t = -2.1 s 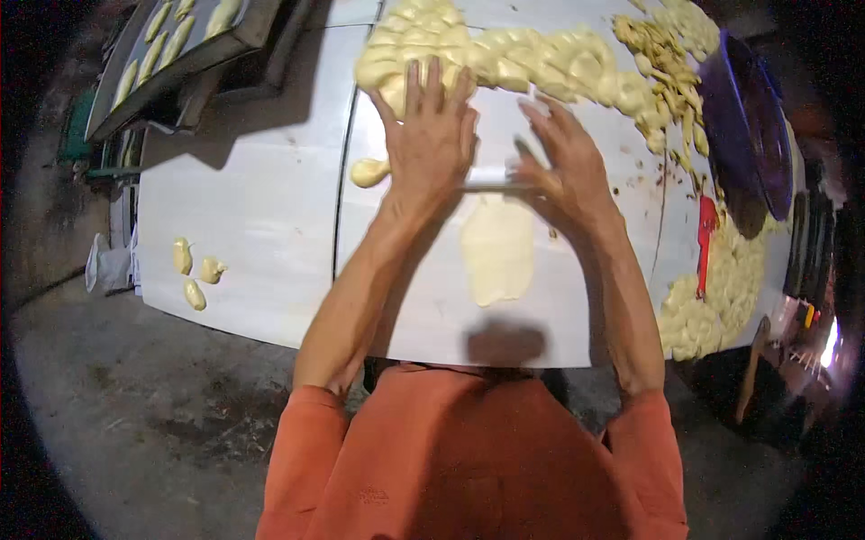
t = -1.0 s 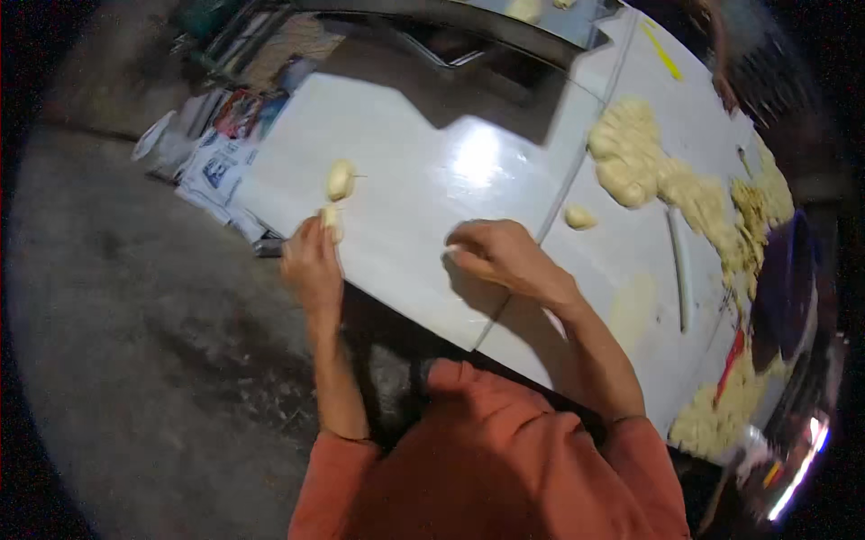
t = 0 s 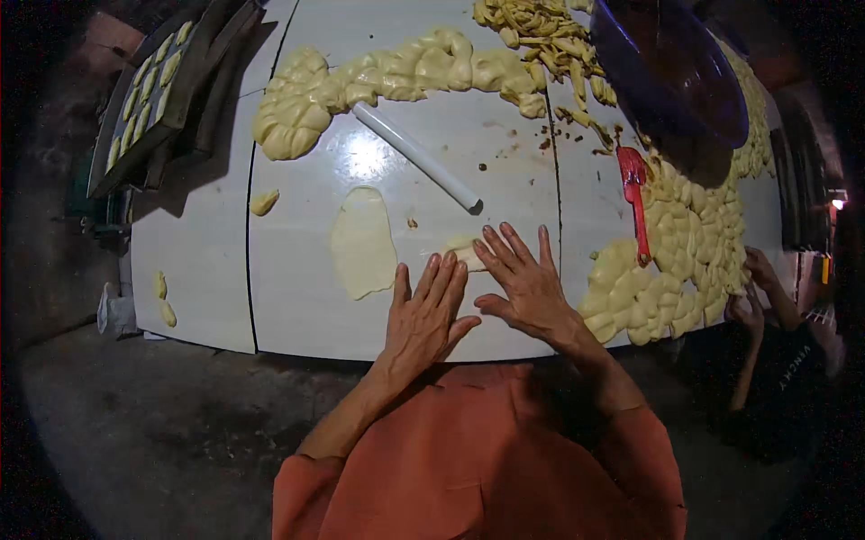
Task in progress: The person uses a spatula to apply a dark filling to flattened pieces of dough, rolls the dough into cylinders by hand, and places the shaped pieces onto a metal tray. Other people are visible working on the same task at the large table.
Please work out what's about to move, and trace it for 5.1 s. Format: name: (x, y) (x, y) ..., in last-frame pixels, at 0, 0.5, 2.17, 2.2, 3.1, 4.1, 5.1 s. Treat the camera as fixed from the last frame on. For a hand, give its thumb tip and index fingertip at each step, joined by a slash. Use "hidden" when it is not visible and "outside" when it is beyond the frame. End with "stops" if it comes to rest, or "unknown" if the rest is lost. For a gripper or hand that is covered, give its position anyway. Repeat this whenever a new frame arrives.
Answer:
white rolling pin: (418, 157) (418, 157) (469, 256) (469, 258) (469, 244) (482, 255) (516, 154)
left hand: (477, 319)/(461, 265) (476, 320)/(463, 269) (447, 278)/(430, 234) (451, 278)/(432, 234) (458, 218)/(446, 164) (456, 242)/(435, 202) (431, 190)/(425, 152)
right hand: (474, 304)/(482, 240) (490, 212)/(495, 177) (509, 263)/(500, 224) (505, 266)/(498, 225) (492, 242)/(488, 200) (507, 229)/(514, 190) (516, 182)/(521, 154)

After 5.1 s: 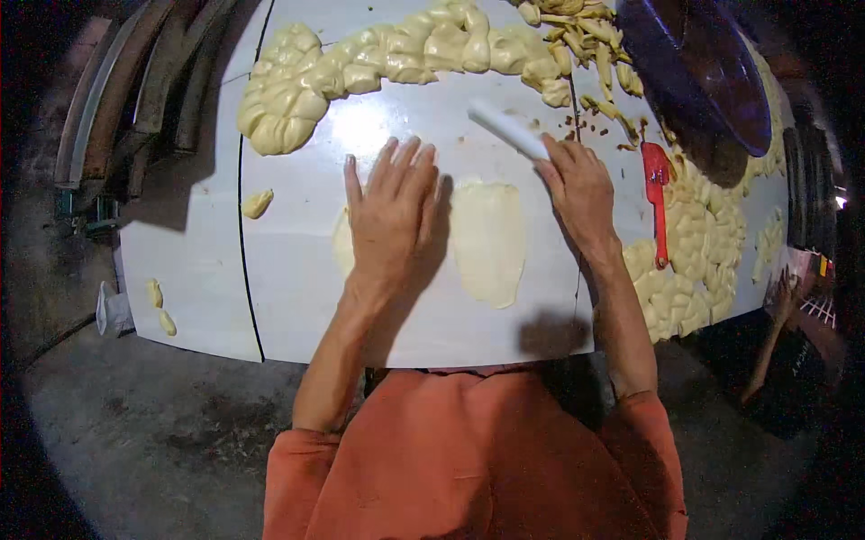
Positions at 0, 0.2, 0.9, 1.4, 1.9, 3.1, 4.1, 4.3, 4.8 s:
white rolling pin: (530, 143) (558, 142) (558, 142) (558, 142) (558, 142) (514, 148) (525, 152) stops
red spatula: (658, 197) (658, 197) (669, 186) (652, 176) (653, 158) (647, 192) (576, 186) (583, 217) (514, 291)
left hand: (439, 188)/(432, 147) (481, 242)/(466, 187) (485, 342)/(473, 287) (511, 294)/(519, 254) (605, 121)/(612, 112) (544, 168)/(546, 127) (525, 187)/(539, 129) (456, 236)/(470, 179) (470, 321)/(463, 273)
right hand: (531, 175)/(536, 144) (493, 217)/(492, 175) (665, 203)/(670, 196) (647, 186)/(646, 196) (645, 170)/(647, 178) (642, 200)/(640, 212) (575, 187)/(565, 200) (586, 228)/(579, 238) (532, 300)/(534, 293)

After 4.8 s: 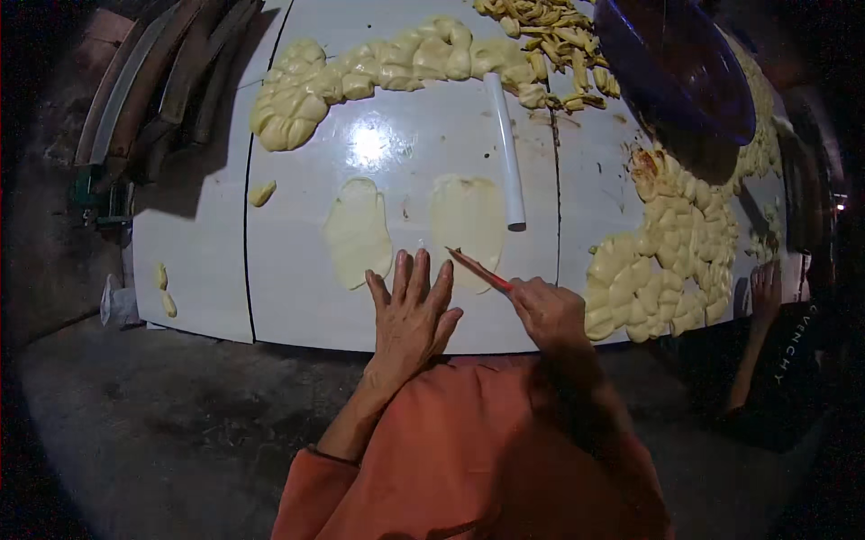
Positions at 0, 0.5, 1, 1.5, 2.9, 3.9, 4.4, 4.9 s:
red spatula: (495, 281) (515, 248) (691, 66) (666, 83) (504, 233) (523, 253) (527, 243) (685, 59)
left hand: (454, 313)/(446, 264) (467, 328)/(458, 283) (463, 325)/(456, 288) (455, 323)/(447, 294) (462, 308)/(454, 280) (501, 295)/(474, 236) (481, 313)/(463, 260) (467, 318)/(453, 273)
right hand: (514, 292)/(516, 285) (526, 271)/(530, 263) (692, 79)/(695, 78) (667, 85)/(671, 95) (521, 245)/(532, 237) (527, 267)/(541, 266) (538, 253)/(540, 247) (691, 67)/(692, 66)

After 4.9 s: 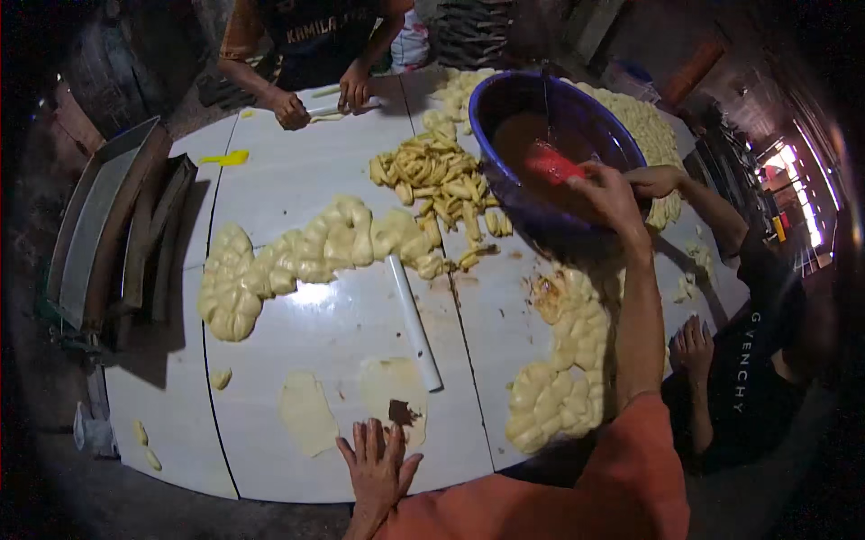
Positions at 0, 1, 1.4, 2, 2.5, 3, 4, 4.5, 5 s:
red spatula: (568, 170) (567, 195) (555, 197) (330, 420) (332, 436) (323, 431) (593, 231) (593, 254) (514, 317)
left hand: (418, 459)/(396, 427) (414, 457)/(387, 427) (416, 454)/(390, 424) (356, 466)/(323, 435) (361, 453)/(323, 409) (353, 459)/(322, 421) (336, 465)/(321, 439) stops
right hand: (574, 177)/(577, 172) (566, 200)/(571, 205) (555, 196)/(556, 199) (364, 414)/(370, 398) (364, 432)/(378, 418) (356, 426)/(365, 411) (600, 232)/(601, 219) (596, 257)/(599, 268) (517, 313)/(535, 302)

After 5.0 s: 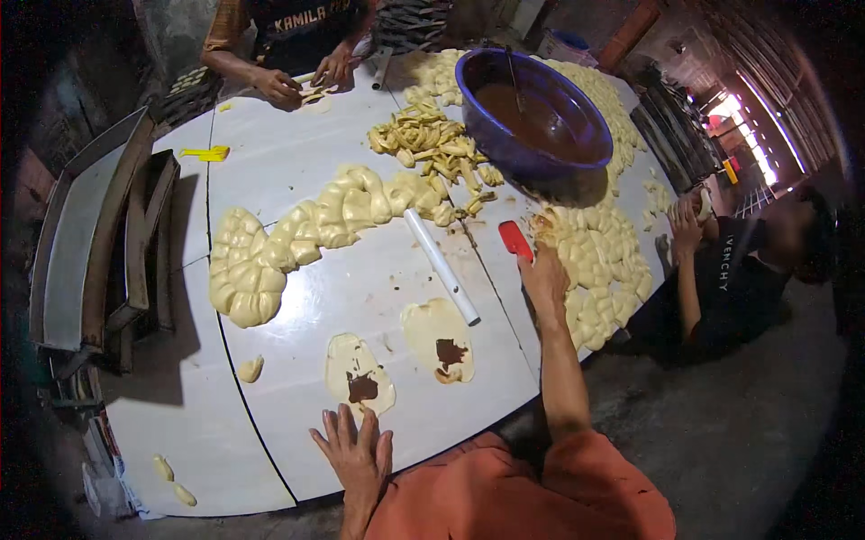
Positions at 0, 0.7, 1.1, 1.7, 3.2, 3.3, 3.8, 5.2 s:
yellow banana slice: hidden hidden (492, 176) (475, 329) (448, 353) (448, 353) hidden hidden
left hand: (387, 437)/(368, 413) (365, 446)/(348, 434) (361, 440)/(347, 429) (370, 434)/(358, 420) (442, 385)/(443, 374) (437, 380)/(435, 370) (423, 369)/(422, 356) (433, 349)/(425, 341)
right hand: (520, 252)/(532, 241) (491, 192)/(492, 177) (495, 181)/(497, 175) (485, 330)/(476, 320) (467, 371)/(461, 363) (472, 355)/(468, 350) (474, 339)/(464, 329) (449, 335)/(448, 324)

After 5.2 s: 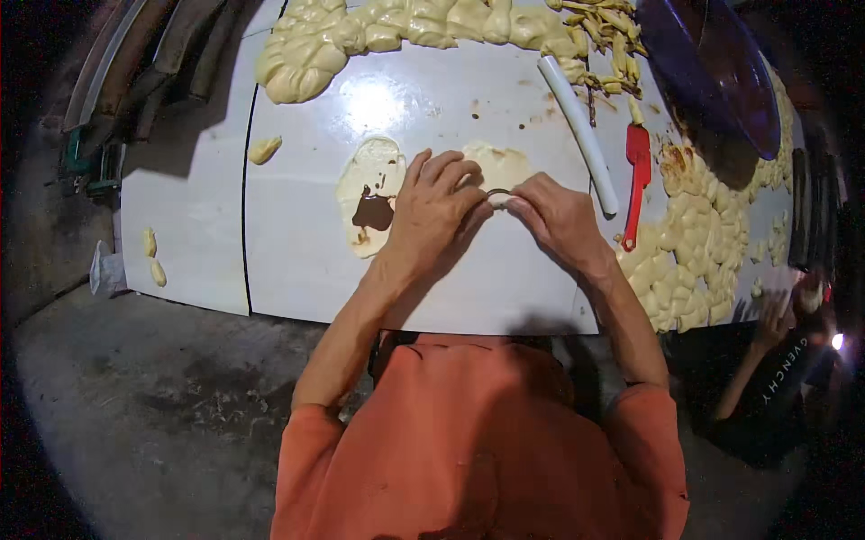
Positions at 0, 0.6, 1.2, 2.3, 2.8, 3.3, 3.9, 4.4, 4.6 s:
piece of pale dough: (497, 181) (495, 169) (495, 162) (515, 194) (521, 208) stops
yellow banana slice: (635, 111) (635, 111) (635, 111) (635, 111) (628, 108) (412, 206) (368, 219) (368, 219) hidden
left hand: (484, 211)/(479, 195) (469, 194)/(473, 176) (477, 178)/(481, 163) (475, 202)/(488, 187) (409, 241)/(411, 216) (367, 263)/(358, 246) (372, 263)/(372, 250) (349, 231)/(355, 227) (351, 223)/(352, 218)
right hand: (512, 205)/(517, 192) (515, 200)/(515, 175) (521, 182)/(517, 156) (536, 204)/(537, 188) (627, 115)/(637, 111) (433, 215)/(434, 194) (410, 255)/(407, 243) (405, 245)/(411, 228) (413, 225)/(412, 209)

